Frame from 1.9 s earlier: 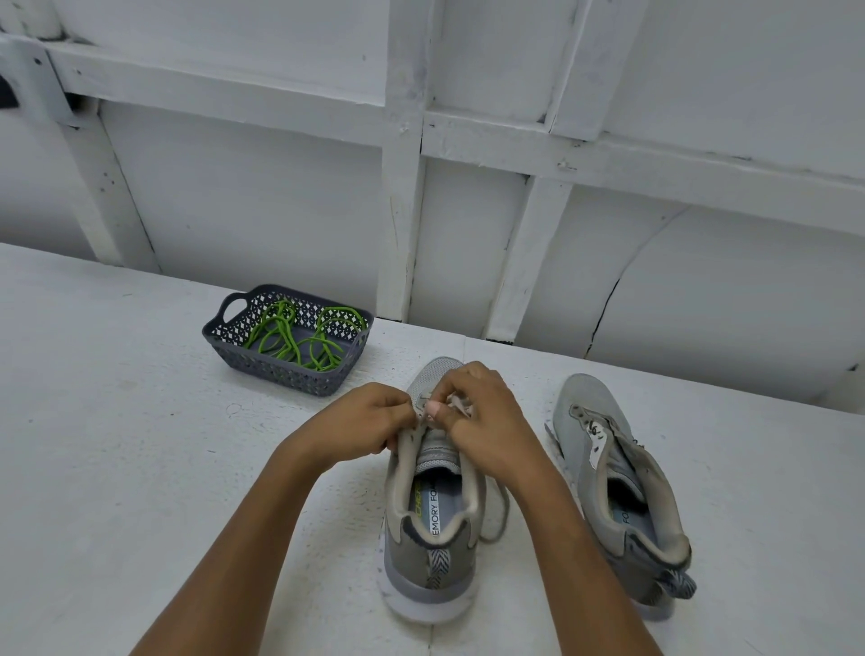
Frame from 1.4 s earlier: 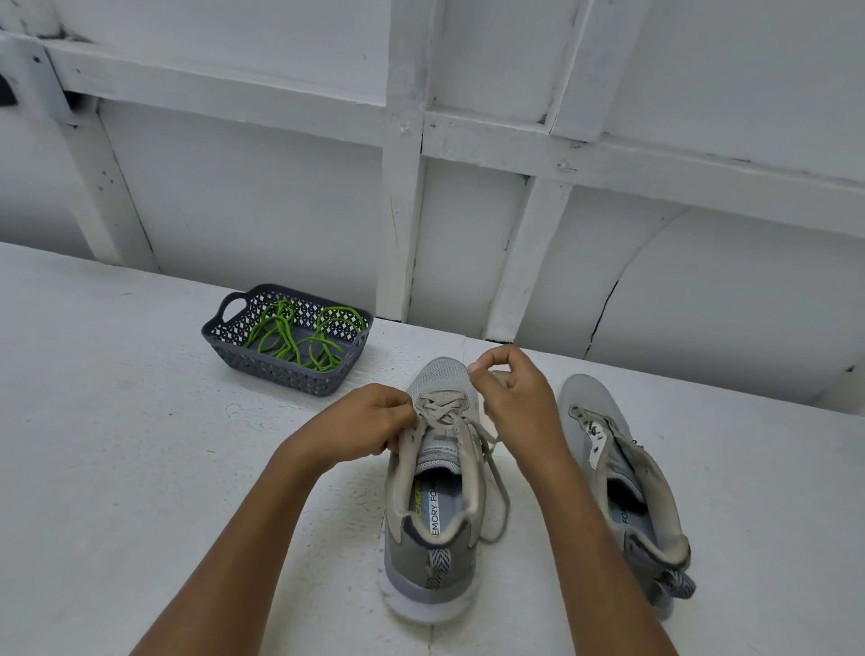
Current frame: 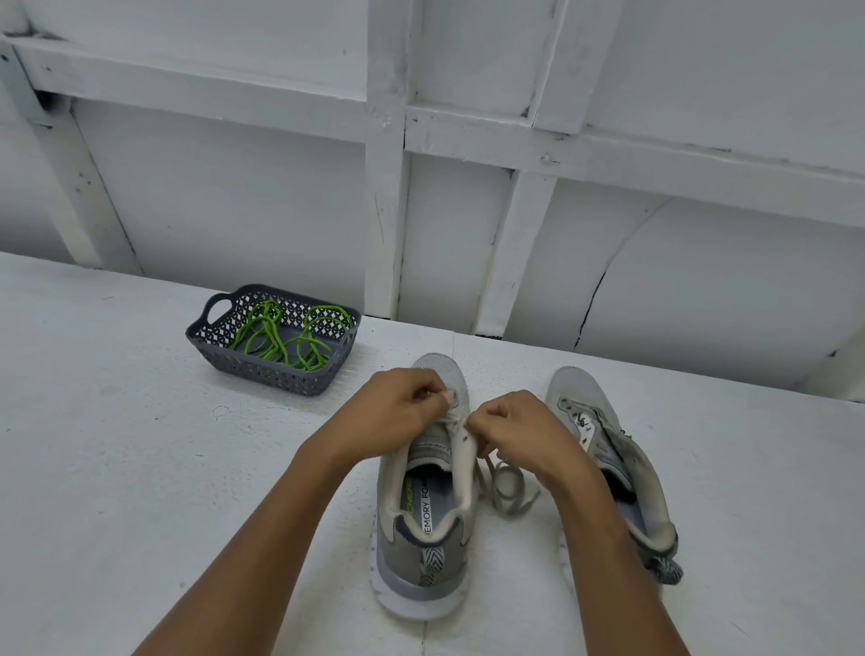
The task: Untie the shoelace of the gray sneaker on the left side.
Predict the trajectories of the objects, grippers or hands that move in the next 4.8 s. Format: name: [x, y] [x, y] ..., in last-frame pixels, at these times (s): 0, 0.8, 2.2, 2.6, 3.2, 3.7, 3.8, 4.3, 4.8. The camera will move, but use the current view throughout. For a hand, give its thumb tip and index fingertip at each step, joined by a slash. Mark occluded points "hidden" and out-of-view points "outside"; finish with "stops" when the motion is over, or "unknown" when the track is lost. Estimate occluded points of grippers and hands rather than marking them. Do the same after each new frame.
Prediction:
gray shoelace: [457, 422] [453, 420] [433, 409] [436, 408] [417, 407] [428, 402] stops
left hand: [451, 398]/[447, 411] [455, 410]/[456, 414] [410, 389]/[399, 374] [417, 404]/[384, 418] [389, 406]/[377, 434] stops
right hand: [472, 422]/[470, 447] [471, 421]/[469, 447] [444, 412]/[464, 427] [450, 415]/[464, 419] [442, 415]/[408, 409] [425, 395]/[442, 408] [434, 378]/[439, 402] [412, 409]/[405, 410] [424, 380]/[426, 382]

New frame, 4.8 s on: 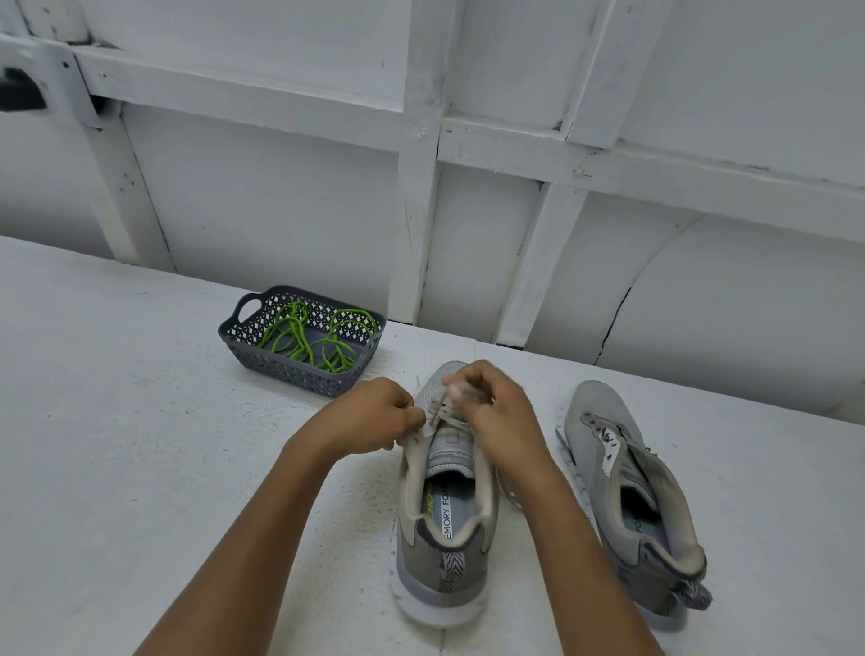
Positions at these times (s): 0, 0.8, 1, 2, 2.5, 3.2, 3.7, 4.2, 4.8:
gray shoelace: [450, 410] [454, 411] [462, 414] [475, 425] [468, 419] [462, 415] [472, 423] [470, 409] [477, 425]
left hand: [415, 411]/[404, 435] [415, 412]/[403, 435] [416, 412]/[406, 436] [470, 414]/[466, 412] [444, 395]/[463, 389] [443, 373]/[446, 384] [479, 422]/[472, 422] [449, 344]/[463, 361] [483, 396]/[484, 403]
right hand: [449, 387]/[451, 389] [452, 375]/[450, 388] [475, 348]/[478, 365] [485, 418]/[492, 446] [486, 423]/[494, 450] [495, 428]/[509, 454] [489, 423]/[500, 447] [495, 430]/[510, 459] [497, 428]/[505, 454]

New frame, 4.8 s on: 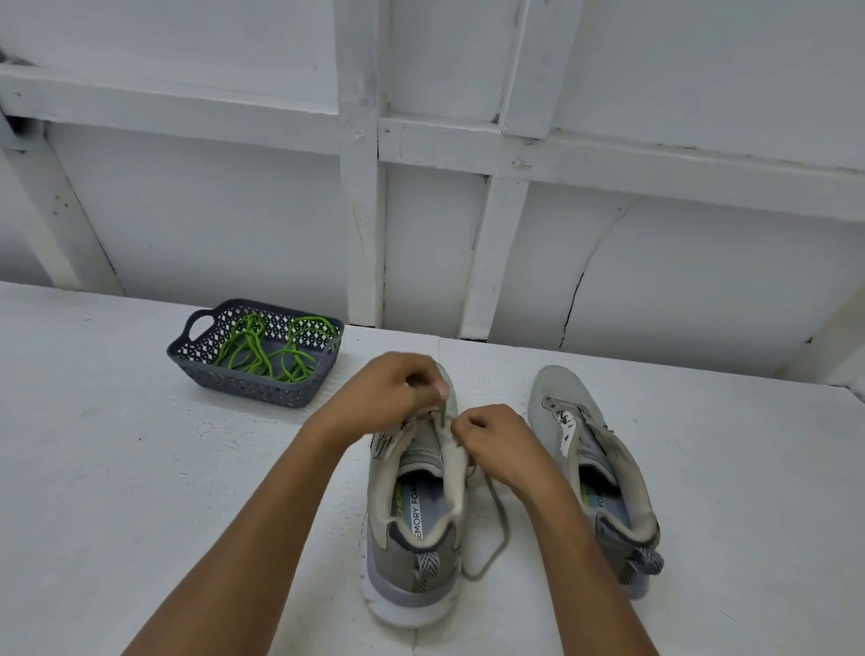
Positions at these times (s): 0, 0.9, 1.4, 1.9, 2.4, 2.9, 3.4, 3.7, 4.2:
gray shoelace: [438, 421] [425, 408] [420, 412] [411, 409] [420, 411] [418, 404] stops
left hand: [441, 391]/[442, 398] [421, 413]/[391, 422] [379, 408]/[361, 431] [383, 408]/[370, 430] stops
right hand: [457, 422]/[466, 447] [430, 411]/[441, 413] [467, 425]/[451, 413] [444, 419]/[398, 406] [433, 426]/[436, 415] [407, 404]/[419, 398] [419, 395]/[413, 400] [416, 378]/[416, 375] [435, 368]/[428, 378]

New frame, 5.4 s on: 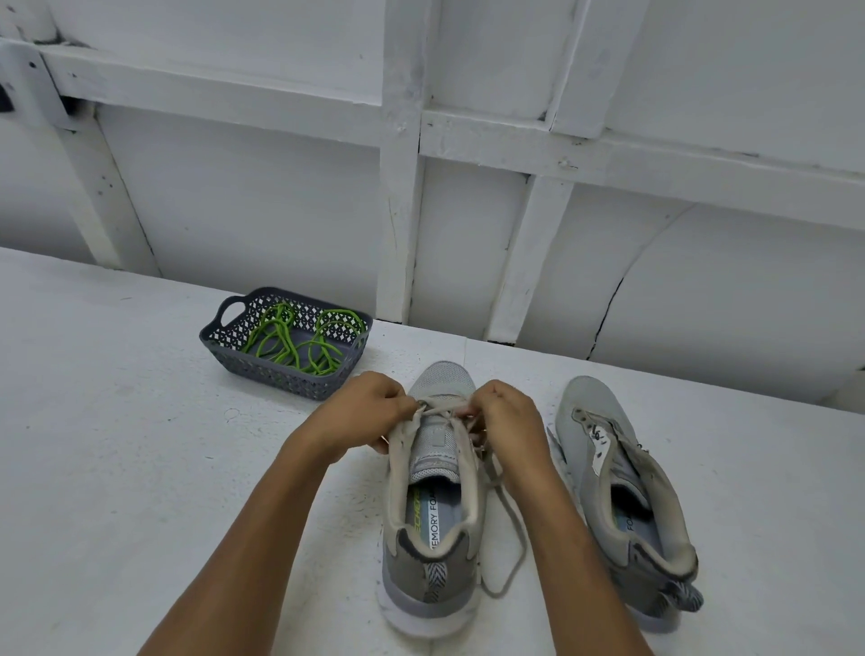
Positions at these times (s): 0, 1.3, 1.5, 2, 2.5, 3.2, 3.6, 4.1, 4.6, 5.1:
gray shoelace: [449, 411] [467, 413] [448, 404] [465, 417] [447, 410] [450, 412] [458, 408] [427, 404] [444, 408] [440, 411]
left hand: [406, 406]/[403, 425] [452, 404]/[447, 405] [412, 366]/[407, 369] [456, 410]/[457, 410] [459, 355]/[450, 361] [457, 359]/[449, 368] [453, 383]/[448, 392] [402, 372]/[398, 359] [423, 403]/[408, 388] [417, 407]/[407, 396]
right hand: [473, 403]/[468, 413] [485, 421]/[483, 424] [488, 423]/[486, 428] [469, 421]/[464, 418] [471, 421]/[475, 430] [475, 424]/[475, 431] [478, 425]/[478, 431] [470, 418]/[471, 421] [471, 413]/[473, 394] [481, 417]/[442, 416]

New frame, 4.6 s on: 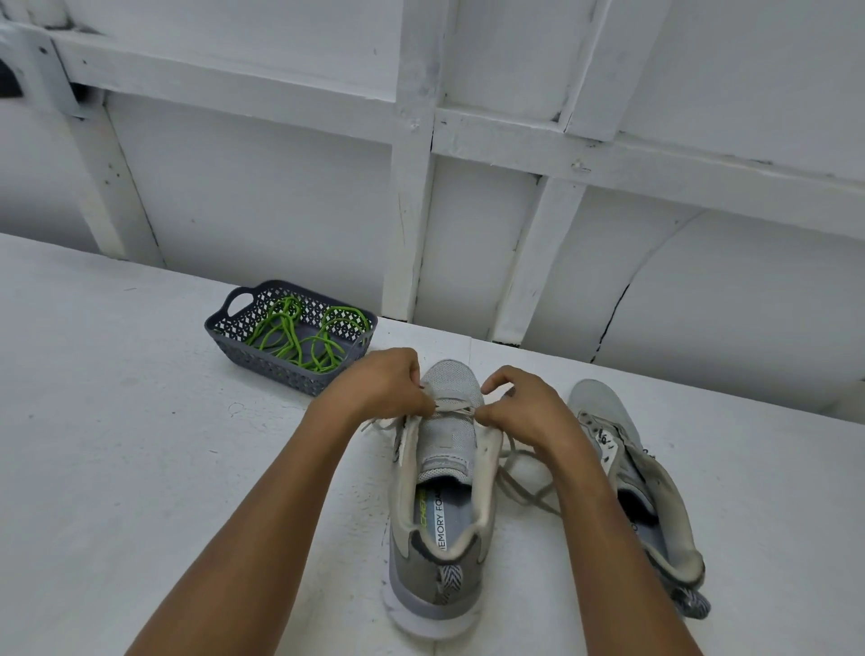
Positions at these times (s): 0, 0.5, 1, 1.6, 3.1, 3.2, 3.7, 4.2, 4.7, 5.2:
gray shoelace: [451, 408] [447, 411] [454, 406] [441, 413] [472, 416] [470, 417] [471, 409] [481, 421] [476, 418] [465, 404]
left hand: [430, 403]/[415, 387] [424, 406]/[414, 395] [424, 407]/[416, 399] [427, 407]/[418, 400] [421, 405]/[414, 402] [421, 404]/[415, 403] [424, 404]/[415, 402] [430, 402]/[432, 401] [463, 414]/[462, 413] [442, 363]/[441, 375]
right hand: [478, 414]/[480, 394] [487, 418]/[448, 416] [475, 413]/[462, 409] [442, 415]/[438, 417] [473, 358]/[477, 375] [456, 394]/[457, 402] [486, 356]/[469, 373] [470, 378]/[488, 414] [484, 416]/[496, 432] [487, 421]/[503, 432]

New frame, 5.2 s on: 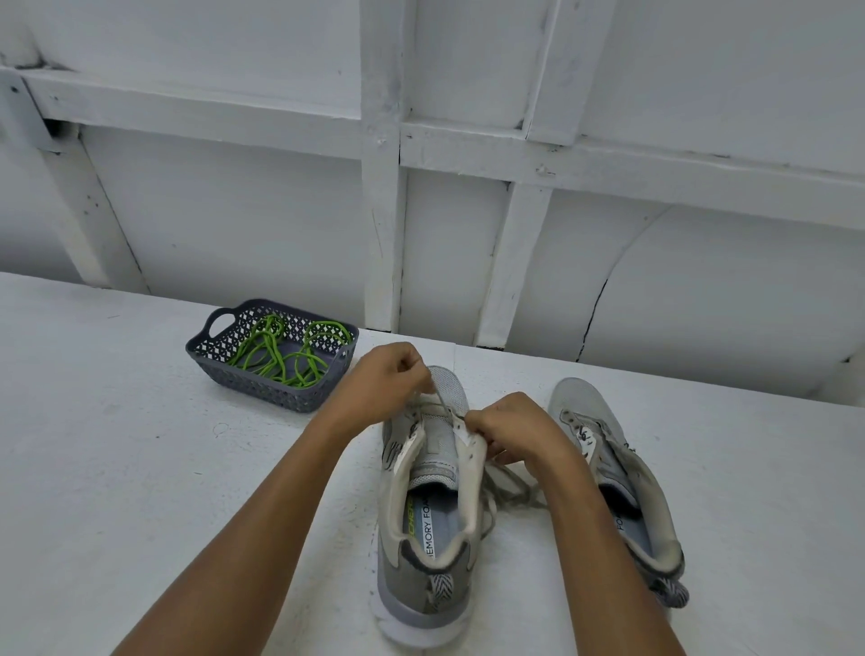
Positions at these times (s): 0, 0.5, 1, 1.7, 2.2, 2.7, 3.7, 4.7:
gray shoelace: [446, 410] [451, 414] [451, 413] [455, 413] [447, 417] [421, 403] [416, 414] [414, 410]
left hand: [421, 370]/[421, 383] [450, 389]/[446, 395] [449, 397]/[452, 402] [449, 397]/[448, 402] [441, 410]/[443, 408] [431, 355]/[430, 360] [400, 407]/[402, 410] [404, 377]/[403, 388]
right hand: [469, 425]/[484, 435] [463, 422]/[479, 437] [469, 424]/[477, 442] [469, 427]/[481, 442] [466, 424]/[478, 438] [469, 425]/[481, 441] [441, 413]/[423, 400] [436, 411]/[434, 421]

